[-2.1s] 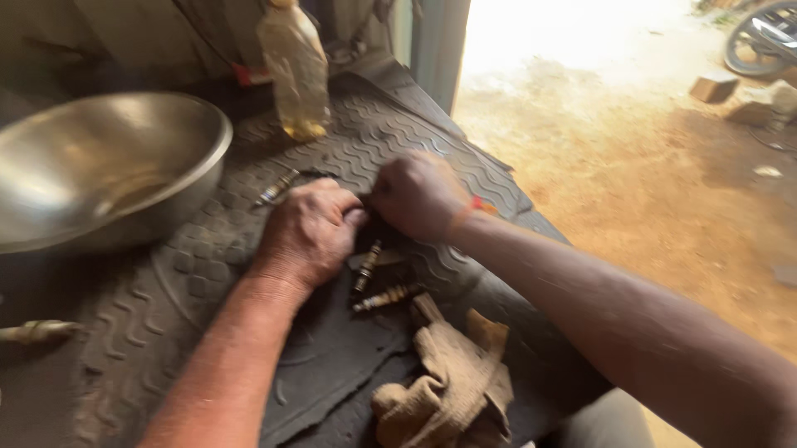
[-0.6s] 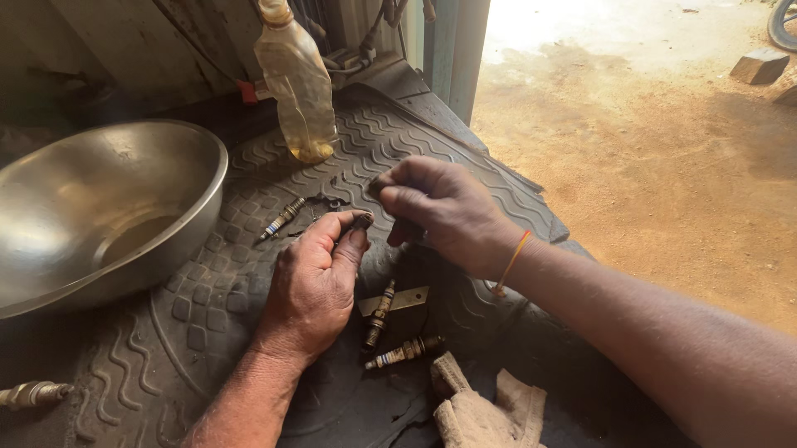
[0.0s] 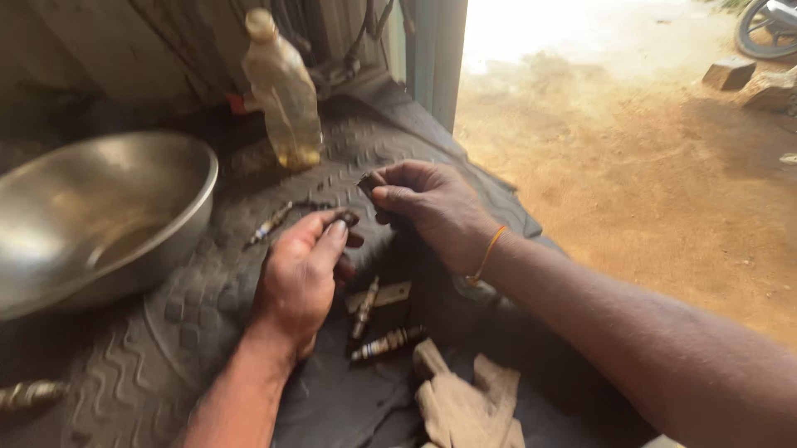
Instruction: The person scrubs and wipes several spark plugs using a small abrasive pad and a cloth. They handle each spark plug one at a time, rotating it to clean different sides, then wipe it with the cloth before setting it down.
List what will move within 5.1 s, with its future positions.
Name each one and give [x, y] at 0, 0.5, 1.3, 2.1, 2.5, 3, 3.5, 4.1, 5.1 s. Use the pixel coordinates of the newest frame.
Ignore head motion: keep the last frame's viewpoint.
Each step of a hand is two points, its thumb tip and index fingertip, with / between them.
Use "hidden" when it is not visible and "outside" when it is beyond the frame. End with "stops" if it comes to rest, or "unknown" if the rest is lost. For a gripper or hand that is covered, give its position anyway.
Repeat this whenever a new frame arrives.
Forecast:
dirty spark plug with dark tip: [345, 220] [367, 229] [352, 225] [378, 226] [355, 222] [350, 223] [357, 226] stops
dark folded abrasive pad: [370, 185] [363, 192] [363, 208] [364, 190] [383, 181] [367, 193] [359, 187] [370, 181] [368, 180]
left hand: [343, 226]/[361, 220] [369, 235]/[371, 220] [360, 227]/[367, 231] [377, 238]/[380, 232] [356, 232]/[370, 219] [355, 229]/[358, 226] [362, 227]/[360, 224] [357, 225]/[366, 231] [356, 227]/[374, 229]
right hand: [375, 191]/[367, 183] [362, 195]/[363, 194] [362, 216]/[361, 208] [366, 195]/[364, 191] [390, 188]/[388, 188] [379, 204]/[373, 201] [361, 189]/[360, 187] [376, 189]/[380, 187] [372, 181]/[371, 182]

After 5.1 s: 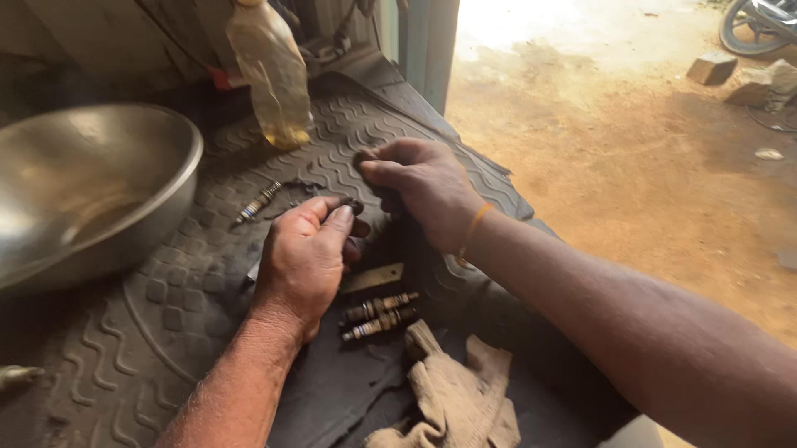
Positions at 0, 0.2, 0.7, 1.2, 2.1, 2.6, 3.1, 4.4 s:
dirty spark plug with dark tip: [350, 208] [351, 208] [345, 208] [356, 217] [322, 199] [346, 218] [352, 222] [358, 220]
dark folded abrasive pad: [364, 161] [366, 163] [352, 192] [375, 151] [356, 203] [348, 185] stops
flat metal blade with hole: [372, 277] [372, 277] [372, 277] [372, 277] [372, 277] [377, 222] [383, 161] [384, 191]
left hand: [348, 213]/[366, 215] [343, 213]/[366, 209] [349, 211]/[369, 212] [360, 222]/[359, 203] [325, 204]/[328, 189] [354, 227]/[349, 206] [365, 234]/[357, 219] [371, 233]/[361, 222]
right hand: [366, 165]/[365, 166] [372, 172]/[370, 169] [359, 206]/[358, 198] [371, 156]/[373, 163] [354, 221]/[367, 222] [397, 301]/[387, 283] [372, 181]/[380, 179] [367, 207]/[374, 194]

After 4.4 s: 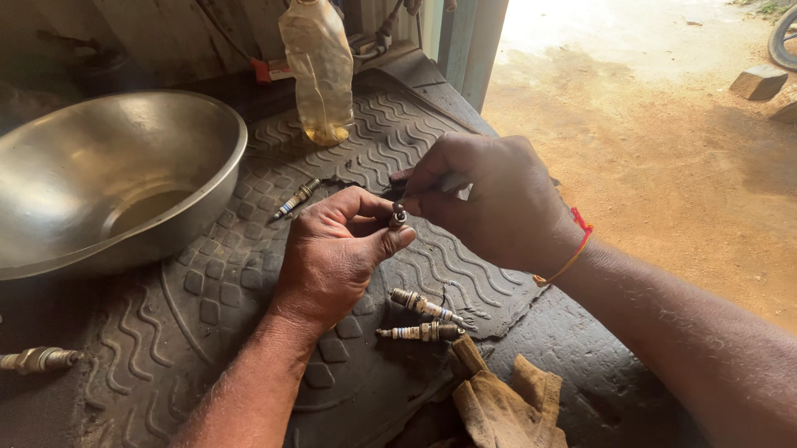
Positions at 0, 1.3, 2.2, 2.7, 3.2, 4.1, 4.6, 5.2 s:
flat metal blade with hole: [438, 188] [410, 199] [424, 202] [419, 219] [416, 218] [415, 200] [413, 196] [414, 209]
right hand: [412, 204]/[420, 190] [410, 202]/[429, 187] [415, 200]/[422, 187] [419, 211]/[422, 194] [420, 207]/[422, 196] [414, 199]/[428, 182] [416, 195]/[422, 171] [418, 207]/[417, 198]

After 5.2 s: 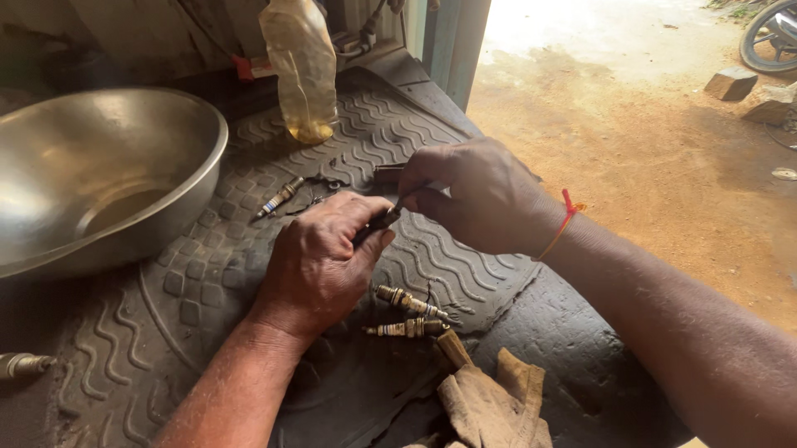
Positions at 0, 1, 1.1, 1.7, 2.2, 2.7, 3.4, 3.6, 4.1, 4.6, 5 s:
dirty spark plug with dark tip: [382, 221] [380, 211] [384, 213] [384, 206] [368, 196] [371, 199] [366, 199] [365, 202] [365, 204] stops
flat metal blade with hole: [402, 203] [395, 206] [394, 206] [398, 201] [397, 191] [407, 192] [418, 171] [408, 181] [390, 191] stops
left hand: [393, 227]/[390, 206] [375, 209]/[379, 198] [376, 212]/[379, 199] [384, 211]/[387, 193] [366, 202]/[367, 192] [374, 208]/[370, 198] [367, 208]/[370, 192] [368, 211]/[372, 193] stops
right hand: [406, 201]/[405, 192] [399, 206]/[395, 193] [399, 208]/[397, 196] [407, 206]/[407, 199] [403, 202]/[399, 193] [391, 204]/[397, 189] [414, 178]/[415, 164] [407, 188]/[407, 173] [398, 197]/[390, 185] [399, 197]/[399, 187] [392, 203]/[391, 190]

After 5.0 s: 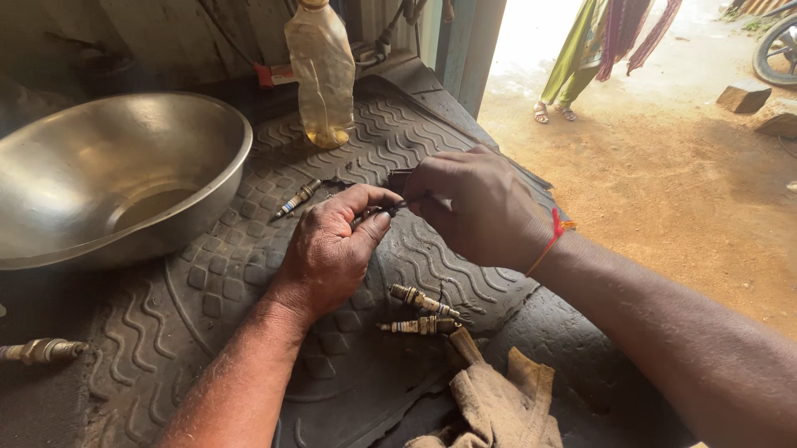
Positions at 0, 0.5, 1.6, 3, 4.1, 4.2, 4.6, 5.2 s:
dirty spark plug with dark tip: [380, 212] [378, 214] [385, 202] [380, 206] [390, 228] stops
flat metal blade with hole: [408, 202] [404, 210] [400, 200] [404, 202] [408, 199] [409, 205] [401, 218] [396, 217]
left hand: [387, 214]/[395, 199] [396, 216]/[394, 204] [384, 212]/[389, 203] [381, 208]/[385, 203] [398, 240]/[392, 219] [394, 242]/[389, 219] [392, 240]/[389, 224] [388, 238]/[378, 232]
right hand: [410, 207]/[409, 195] [411, 220]/[406, 208] [404, 211]/[400, 199] [403, 211]/[399, 196] [417, 210]/[416, 195] [416, 211]/[415, 200] [405, 221]/[411, 212] [400, 221]/[411, 215]

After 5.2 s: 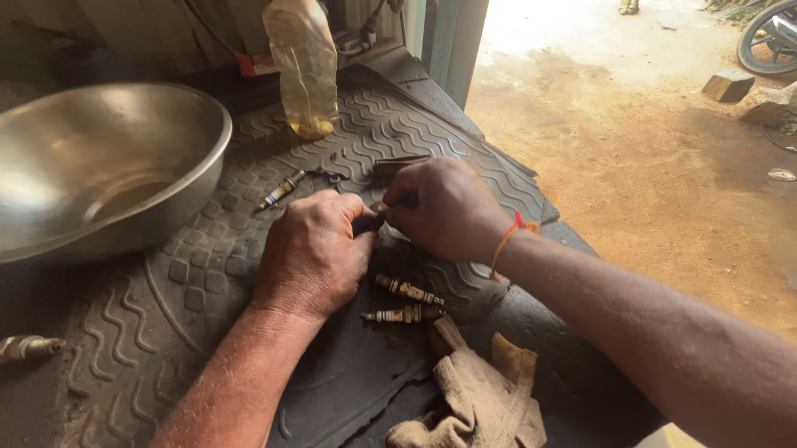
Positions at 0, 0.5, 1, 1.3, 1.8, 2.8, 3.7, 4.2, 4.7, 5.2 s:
right hand: [386, 214]/[396, 207] [388, 209]/[391, 202] [391, 212]/[397, 204] [385, 212]/[395, 207] [392, 213]/[396, 206] [404, 214]/[402, 197] [383, 211]/[405, 210] [389, 210]/[398, 202] [394, 210]/[396, 203] [396, 217]/[403, 211]

